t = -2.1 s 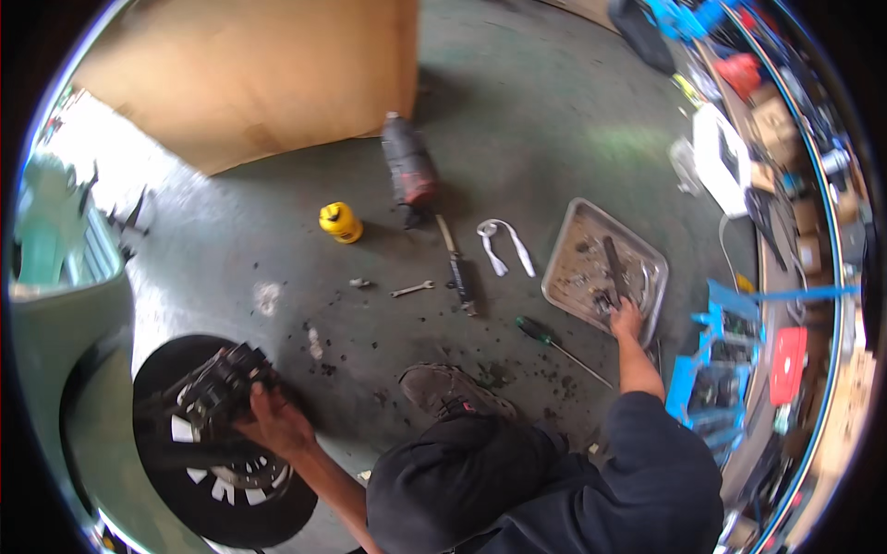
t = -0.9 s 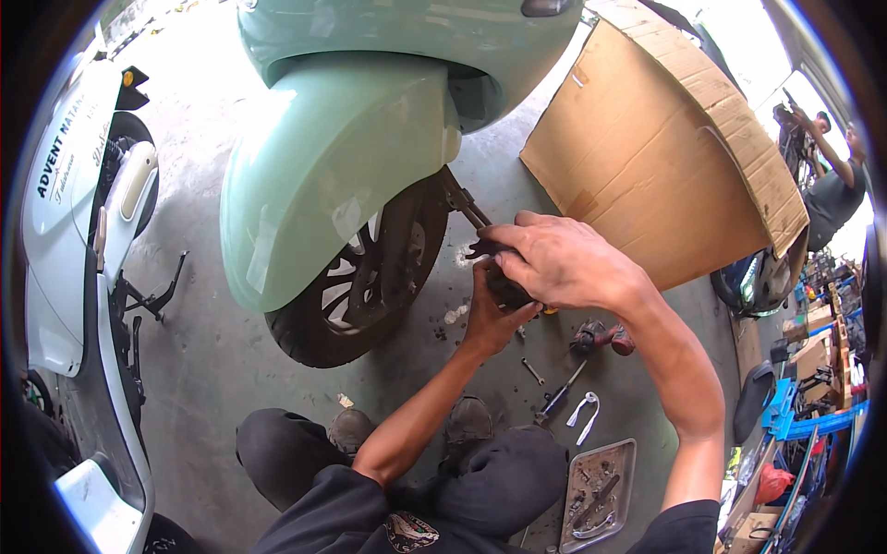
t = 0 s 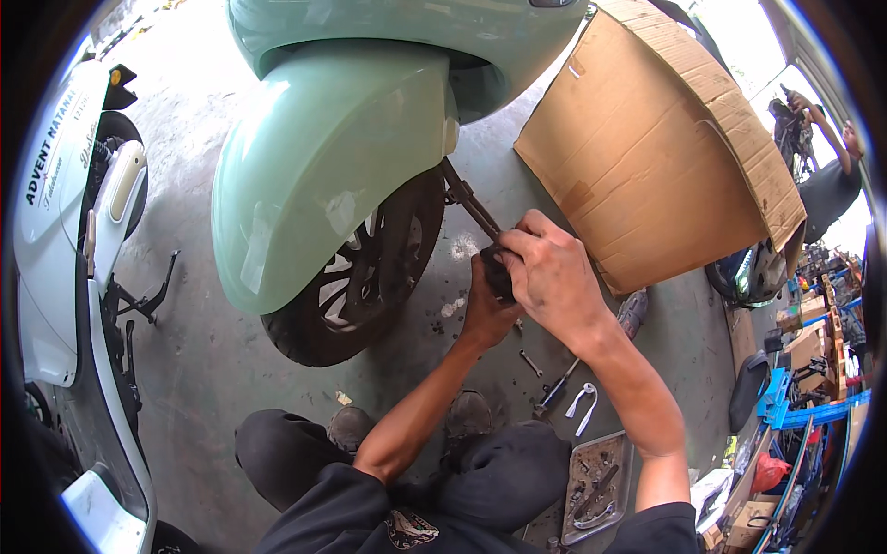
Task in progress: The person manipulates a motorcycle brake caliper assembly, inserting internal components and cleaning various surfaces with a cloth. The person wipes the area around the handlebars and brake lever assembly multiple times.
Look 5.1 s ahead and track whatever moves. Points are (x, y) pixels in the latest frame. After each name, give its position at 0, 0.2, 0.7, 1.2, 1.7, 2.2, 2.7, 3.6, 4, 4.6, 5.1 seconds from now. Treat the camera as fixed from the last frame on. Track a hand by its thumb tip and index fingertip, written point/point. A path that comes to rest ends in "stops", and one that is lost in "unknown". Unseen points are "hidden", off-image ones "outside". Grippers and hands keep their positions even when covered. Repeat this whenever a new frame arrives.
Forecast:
black brake caliper: (498, 270) (510, 269) (510, 271) (511, 272) (508, 274) (506, 266) (504, 261) (490, 257) (487, 279) (439, 252) (480, 290)
dark brake pad: (498, 252) (514, 262) (512, 278) (505, 286) (498, 295) (498, 288) (492, 282) (472, 271) hidden hidden hidden
small metal pin: hidden hidden hidden hidden hidden hidden hidden hidden hidden (558, 522) (590, 489)
left hand: (534, 298)/(499, 252) (534, 297)/(498, 250) (526, 299)/(495, 254) (526, 306)/(498, 255) (528, 312)/(503, 250) (524, 306)/(501, 250) (503, 288)/(493, 248) (499, 282)/(495, 250) (465, 288)/(477, 272) (444, 266)/(451, 242) (474, 312)/(487, 265)
right hand: (509, 257)/(503, 242) (542, 293)/(539, 270) (541, 304)/(544, 296) (528, 327)/(533, 307) (539, 315)/(545, 304) (539, 303)/(546, 292) (529, 298)/(538, 256) (498, 300)/(519, 251) (492, 321)/(523, 272) (559, 523)/(557, 523) (588, 491)/(592, 489)

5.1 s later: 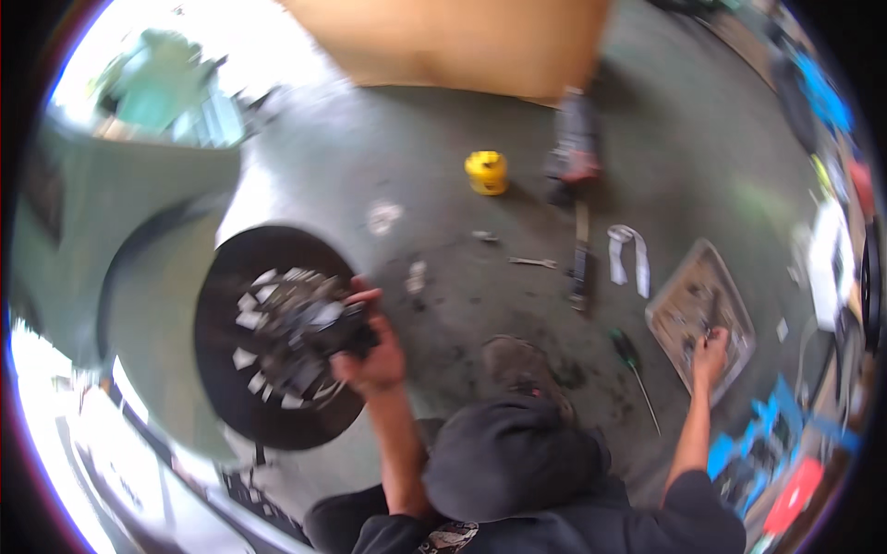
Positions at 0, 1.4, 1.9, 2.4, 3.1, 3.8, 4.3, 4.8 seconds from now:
black brake caliper: (337, 330) (335, 334) (337, 313) (339, 309) (356, 291) (365, 279) (311, 264) (311, 264)
small metal pin: (707, 332) (354, 298) hidden hidden hidden hidden hidden hidden
scooter front wheel: (281, 338) (281, 338) (281, 338) (281, 338) (281, 338) (281, 338) (281, 338) (314, 344)
left hand: (337, 365)/(333, 291) (358, 357)/(344, 297) (346, 334)/(346, 285) (375, 312)/(339, 281) (391, 293)/(353, 274) (393, 295)/(358, 273) (363, 328)/(343, 295) (305, 452)/(281, 435)
right hand: (705, 337)/(709, 330) (394, 306)/(388, 303) (399, 328)/(362, 278) (399, 316)/(379, 271) (406, 306)/(393, 261) (440, 328)/(432, 308) (460, 403)/(442, 400) (397, 338)/(392, 329)

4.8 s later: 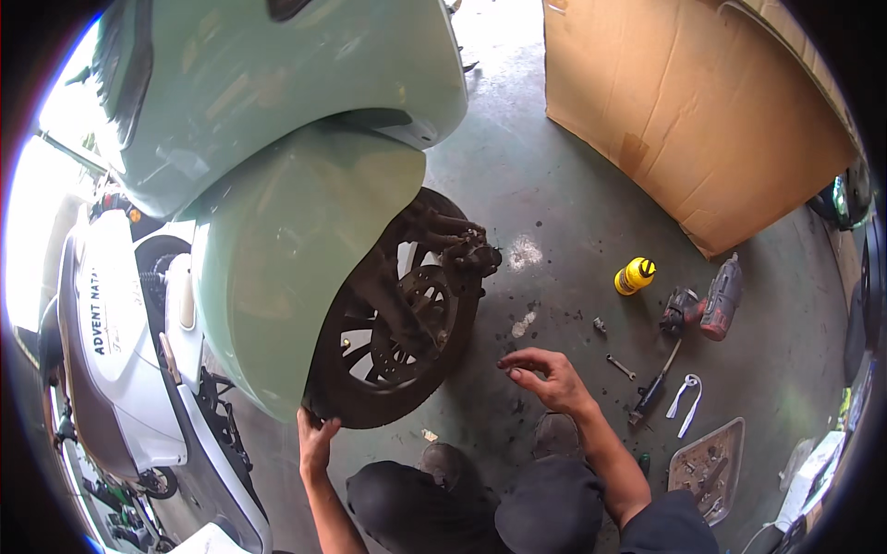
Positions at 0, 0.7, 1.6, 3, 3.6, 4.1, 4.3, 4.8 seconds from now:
left hand: (331, 417)/(309, 383) (349, 407)/(325, 371) (184, 461)/(213, 453) (111, 44)/(123, 32) (103, 79)/(112, 68) (107, 69)/(114, 53) (107, 58)/(114, 45) unknown

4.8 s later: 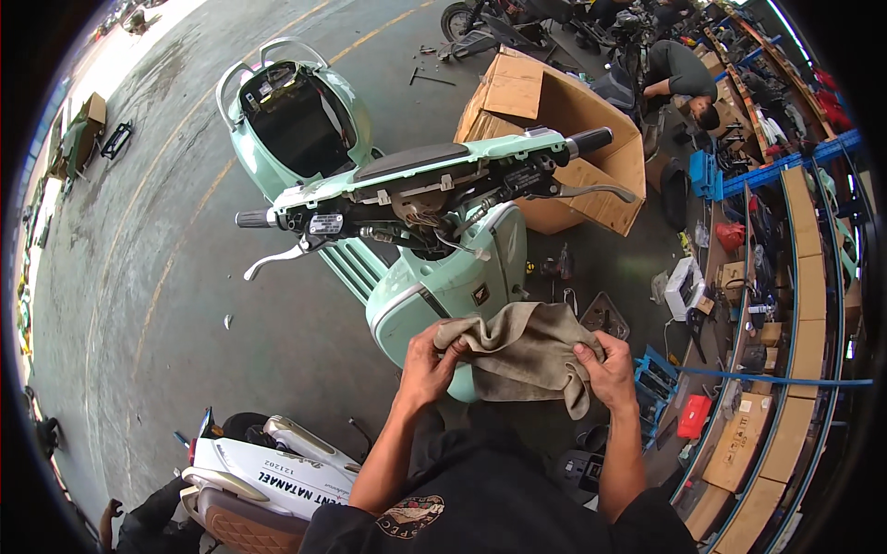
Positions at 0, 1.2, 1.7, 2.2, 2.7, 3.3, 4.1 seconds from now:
grey-brown cloth rag: (524, 353) (480, 282) (484, 279) (476, 288) (470, 267) (480, 251) (492, 250)
mint green scooter handlebar: (419, 184) (419, 184) (419, 184) (419, 184) (419, 184) (399, 184) (447, 166)
left hand: (472, 338)/(473, 325) (399, 314)/(389, 295) (417, 287)/(392, 268) (412, 293)/(387, 278) (242, 221)/(234, 207) (257, 203)/(252, 187) (282, 254)/(269, 263)
right hand: (573, 345)/(578, 352) (493, 261)/(481, 229) (489, 273)/(479, 239) (485, 287)/(480, 252) (476, 203)/(475, 188) (501, 278)/(485, 251) (464, 224)/(462, 201)

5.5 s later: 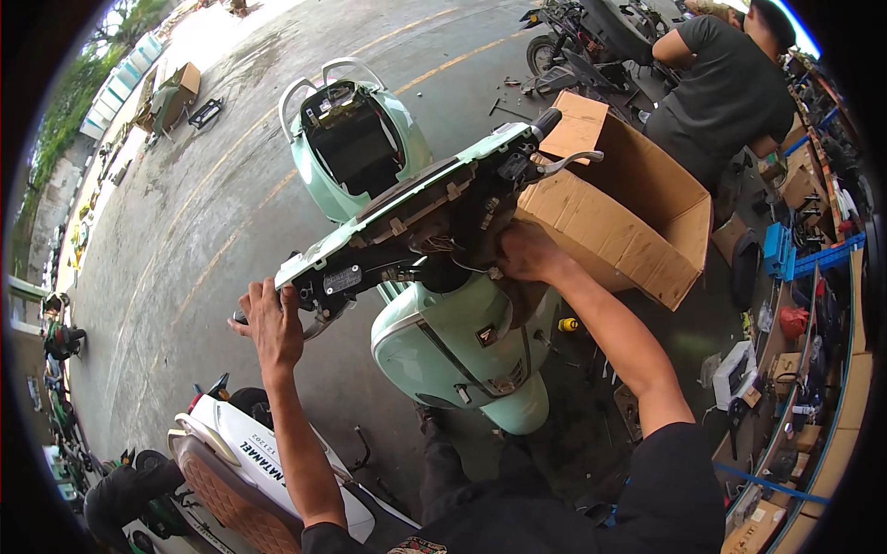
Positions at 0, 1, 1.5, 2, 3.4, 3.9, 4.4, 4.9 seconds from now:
grey-brown cloth rag: (521, 284) (524, 217) (500, 220) (497, 218) (508, 237) (503, 230) (491, 241) (502, 248)
left hand: (290, 282)/(280, 284) (289, 282)/(275, 286) (307, 277)/(288, 279) (301, 280)/(283, 280) (266, 212)/(276, 212) (270, 245)/(278, 249) stops
right hand: (499, 263)/(503, 253) (485, 244)/(481, 232) (469, 256)/(490, 260) (470, 250)/(493, 252) (498, 254)/(493, 247) (496, 236)/(506, 234) (491, 266)/(496, 261) (508, 279)/(510, 272)

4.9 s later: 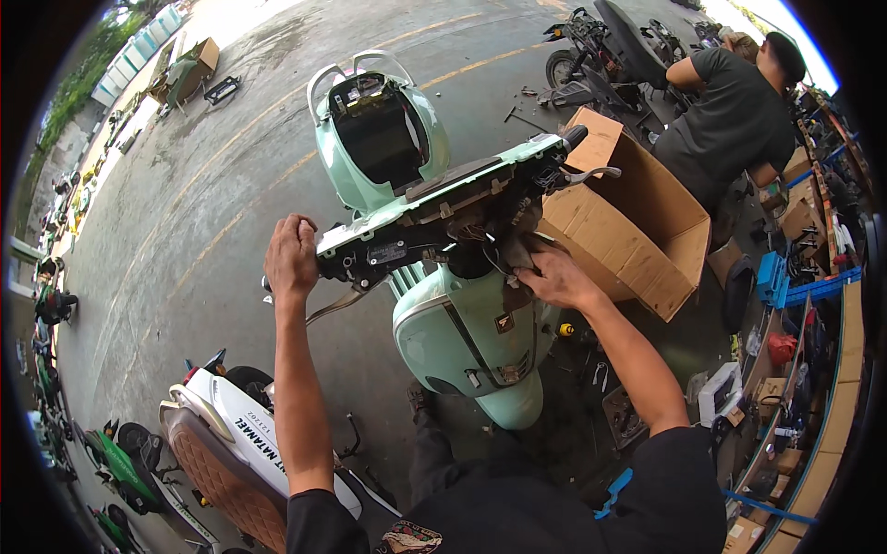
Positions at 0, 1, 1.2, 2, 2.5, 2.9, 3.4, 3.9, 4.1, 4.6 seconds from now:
grey-brown cloth rag: (517, 244) (533, 289) (543, 287) (557, 350) (532, 264) (539, 244) (601, 297) (560, 289) (620, 290) (626, 330)
mint green scooter handlebar: (446, 201) (428, 213) (452, 218) (453, 200) stops
left hand: (299, 222)/(303, 228) (287, 227)/(292, 232) (297, 225)/(302, 232) (539, 337)/(534, 326) (491, 227)/(473, 225) (508, 238)/(493, 240) (556, 290)/(544, 298) (537, 275)/(526, 277) (617, 286)/(594, 285) (577, 322)/(573, 305)
right hand: (521, 272)/(522, 267) (499, 270)/(491, 255) (510, 271)/(501, 258) (598, 349)/(595, 339) (531, 219)/(538, 211) (563, 220)/(564, 214) (644, 273)/(639, 277) (584, 267)/(582, 267) (634, 307)/(631, 295) (675, 277)/(677, 263)

